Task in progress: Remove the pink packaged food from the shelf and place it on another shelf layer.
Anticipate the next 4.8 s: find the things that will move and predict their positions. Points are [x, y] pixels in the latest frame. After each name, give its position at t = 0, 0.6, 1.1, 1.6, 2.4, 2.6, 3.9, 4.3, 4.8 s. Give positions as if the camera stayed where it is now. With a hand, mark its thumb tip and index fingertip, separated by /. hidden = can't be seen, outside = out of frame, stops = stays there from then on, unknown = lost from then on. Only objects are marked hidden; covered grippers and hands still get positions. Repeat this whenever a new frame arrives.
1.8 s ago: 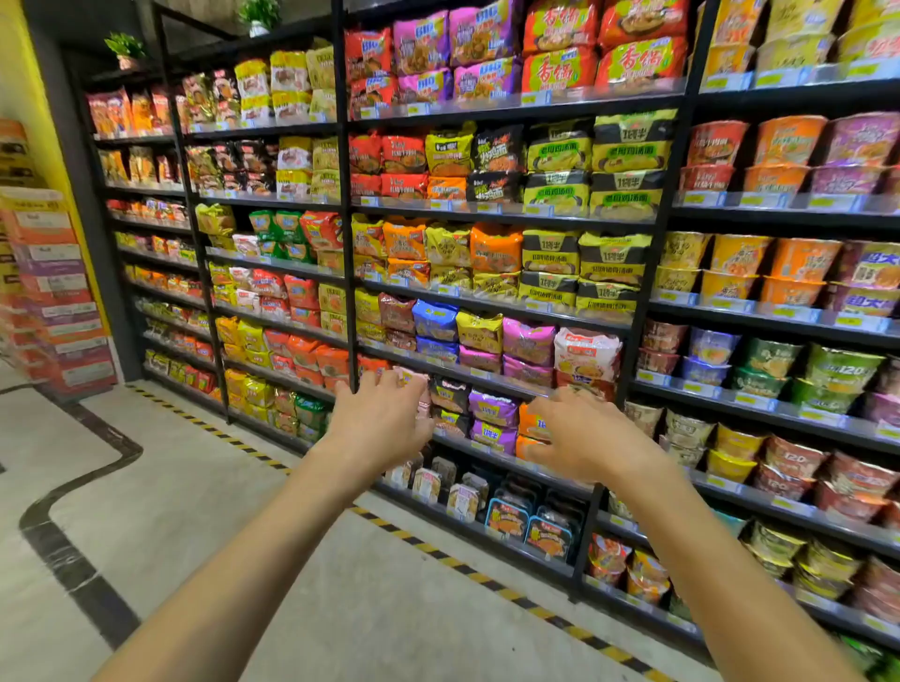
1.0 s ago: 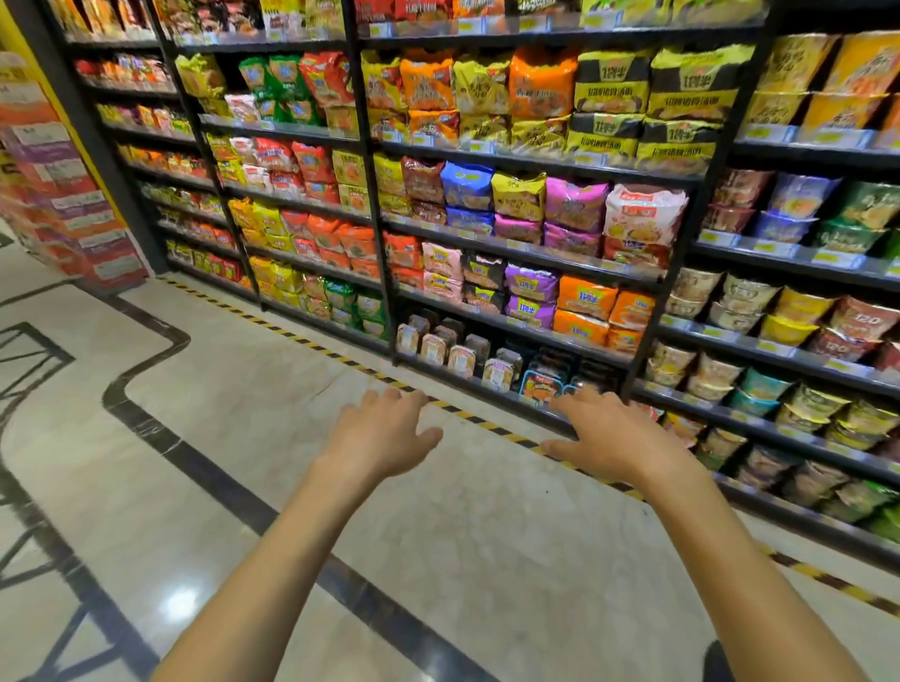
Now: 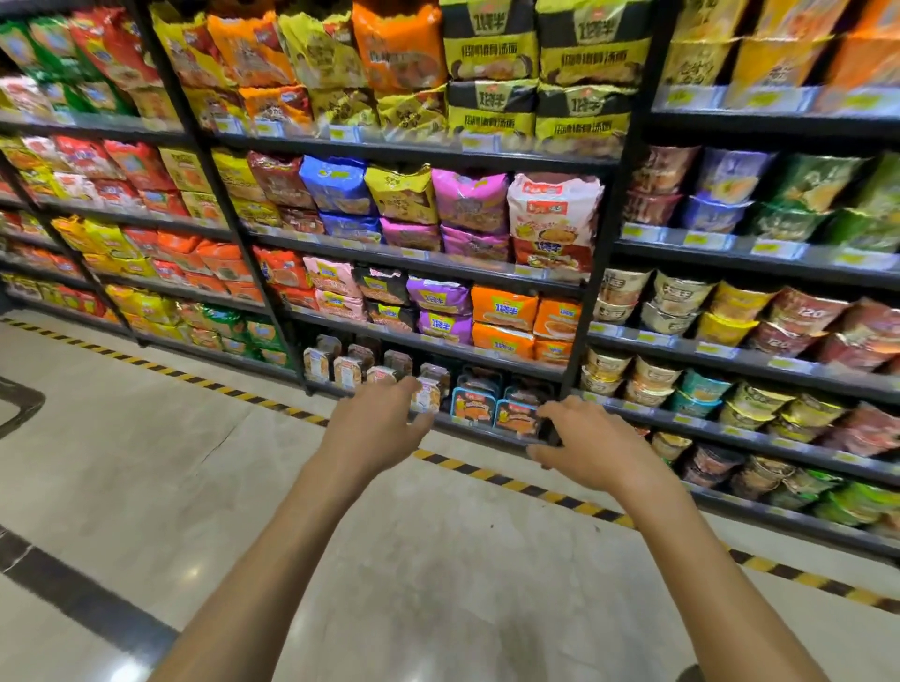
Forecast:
pink instant noodle multipack: [554, 212] [554, 212] [554, 212] [552, 208] [555, 214] [553, 214] [551, 218] [512, 226] [373, 240]
left hand: [432, 407]/[417, 378] [467, 269]/[465, 246] [500, 244]/[498, 229] [523, 225]/[512, 188] [536, 229]/[519, 183] [535, 229]/[516, 187] [525, 239]/[504, 201] [486, 244]/[462, 208] [361, 268]/[319, 230]
right hand: [527, 446]/[537, 406] [542, 304]/[552, 279] [557, 263]/[569, 253] [570, 235]/[593, 200] [558, 231]/[591, 189] [558, 233]/[588, 189] [552, 246]/[576, 207] [517, 254]/[541, 209] [396, 270]/[405, 215]

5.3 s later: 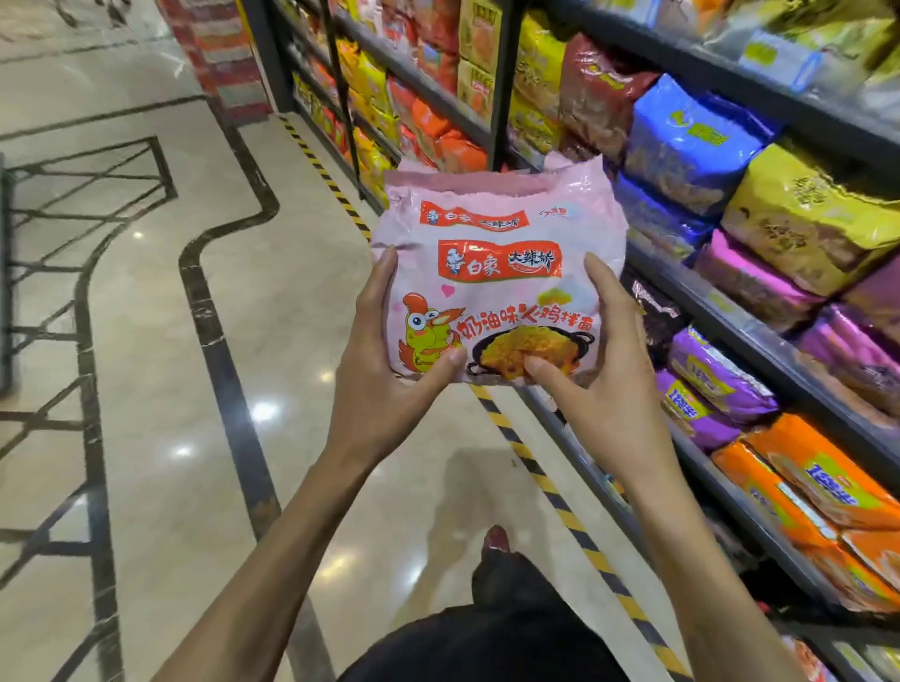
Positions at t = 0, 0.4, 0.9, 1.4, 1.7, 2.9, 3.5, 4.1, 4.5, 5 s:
pink instant noodle multipack: [499, 274] [423, 151] [320, 26] outside outside outside outside outside outside outside
left hand: [463, 347]/[393, 252] [403, 216]/[333, 140] [315, 86]/[250, 25] outside outside outside outside outside outside outside
right hand: [533, 361]/[589, 259] [458, 230]/[491, 139] [365, 97]/[373, 11] [272, 1]/outside outside outside outside outside outside outside

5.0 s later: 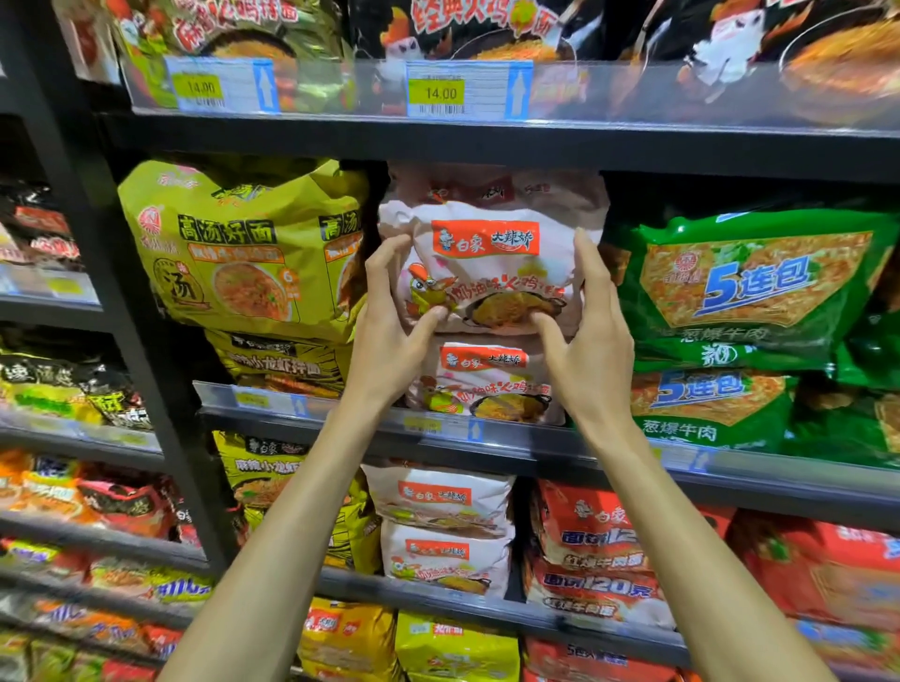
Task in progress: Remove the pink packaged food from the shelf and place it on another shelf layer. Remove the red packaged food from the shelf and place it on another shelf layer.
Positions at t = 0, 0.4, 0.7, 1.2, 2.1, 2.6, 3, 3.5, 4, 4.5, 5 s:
left hand: [440, 308]/[404, 240] [441, 318]/[407, 252] [437, 310]/[402, 244] [435, 329]/[405, 259] [435, 424]/[425, 364] [431, 457]/[421, 380] [445, 475]/[427, 401] [760, 528]/[711, 436] outside outside outside
right hand: [538, 312]/[586, 234] [543, 318]/[583, 247] [542, 324]/[579, 246] [543, 336]/[574, 251] [553, 464]/[554, 378] [559, 486]/[559, 422] [580, 498]/[584, 420] outside/[889, 496] outside outside outside

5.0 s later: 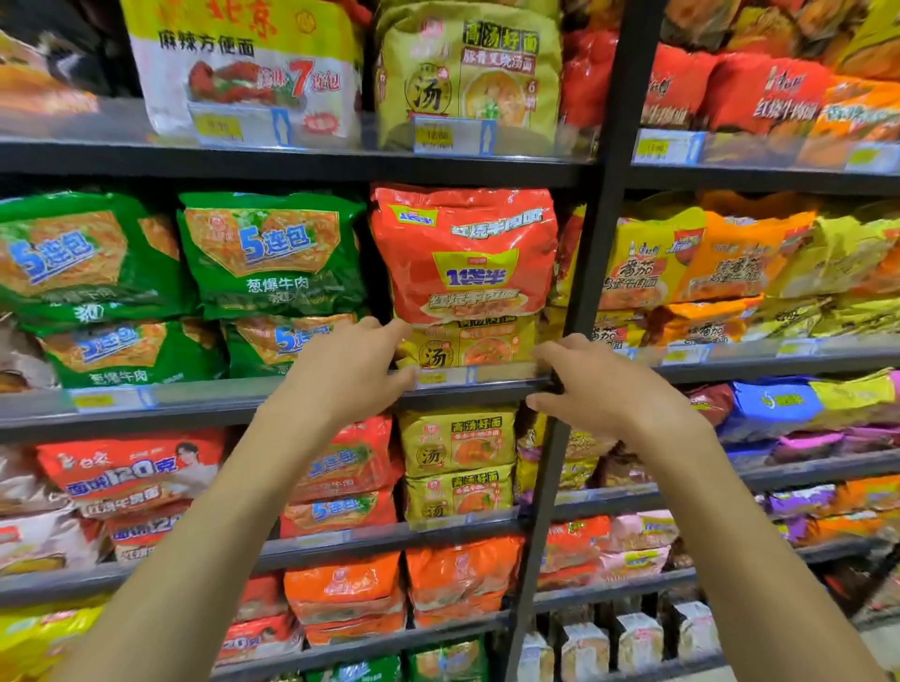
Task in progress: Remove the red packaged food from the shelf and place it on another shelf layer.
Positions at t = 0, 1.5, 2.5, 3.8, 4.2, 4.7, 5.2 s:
red instant noodle multipack: [467, 255] [468, 254] [486, 272] outside outside outside outside
left hand: [418, 364]/[406, 330] [441, 309]/[396, 236] [446, 327]/[383, 257] outside outside outside outside
right hand: [526, 395]/[531, 344] [498, 313]/[542, 234] [527, 338]/[573, 258] outside outside outside outside

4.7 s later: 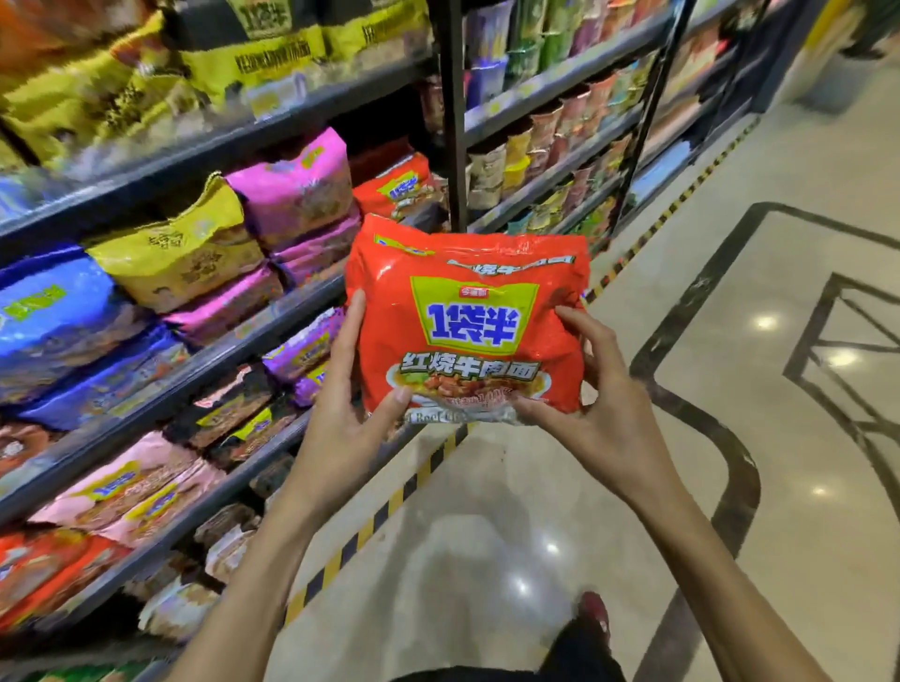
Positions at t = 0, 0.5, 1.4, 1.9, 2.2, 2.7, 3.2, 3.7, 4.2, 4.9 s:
red instant noodle multipack: [468, 321] [546, 209] [440, 129] [408, 136] [397, 141] [388, 140] [383, 139] [390, 132] stops
left hand: [409, 383]/[361, 295] [513, 266]/[460, 213] [432, 174]/[399, 152] [406, 193]/[375, 168] [392, 187]/[363, 163] [378, 181]/[348, 160] [370, 166]/[339, 153] [397, 177]/[358, 147] [399, 176]/[356, 146] [401, 189]/[378, 177]
right hand: [512, 403]/[555, 308] [600, 258]/[600, 186] [485, 166]/[480, 114] [456, 164]/[451, 122] [448, 164]/[440, 126] [429, 156]/[423, 118] [417, 148]/[414, 109] [416, 151]/[415, 105] [426, 158]/[415, 101] [444, 173]/[422, 156]

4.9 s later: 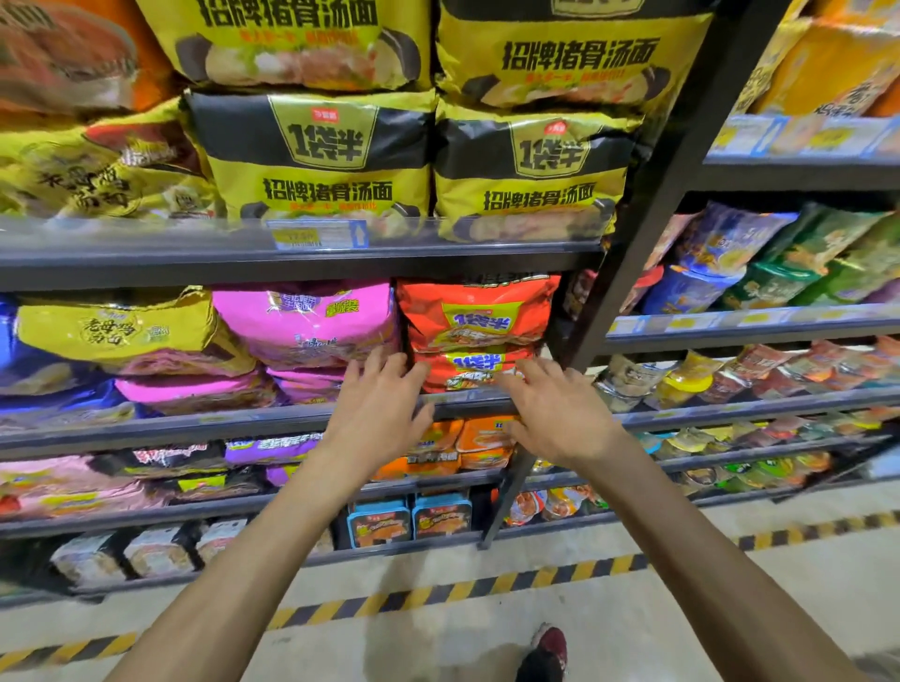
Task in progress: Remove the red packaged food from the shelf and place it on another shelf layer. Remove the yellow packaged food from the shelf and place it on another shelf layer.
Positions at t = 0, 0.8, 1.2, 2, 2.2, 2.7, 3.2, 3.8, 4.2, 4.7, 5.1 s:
left hand: [431, 402]/[422, 361] [361, 442]/[332, 374] [237, 614]/[188, 517] unknown
right hand: [505, 414]/[497, 367] [472, 439]/[468, 372] [377, 598]/[362, 479] unknown

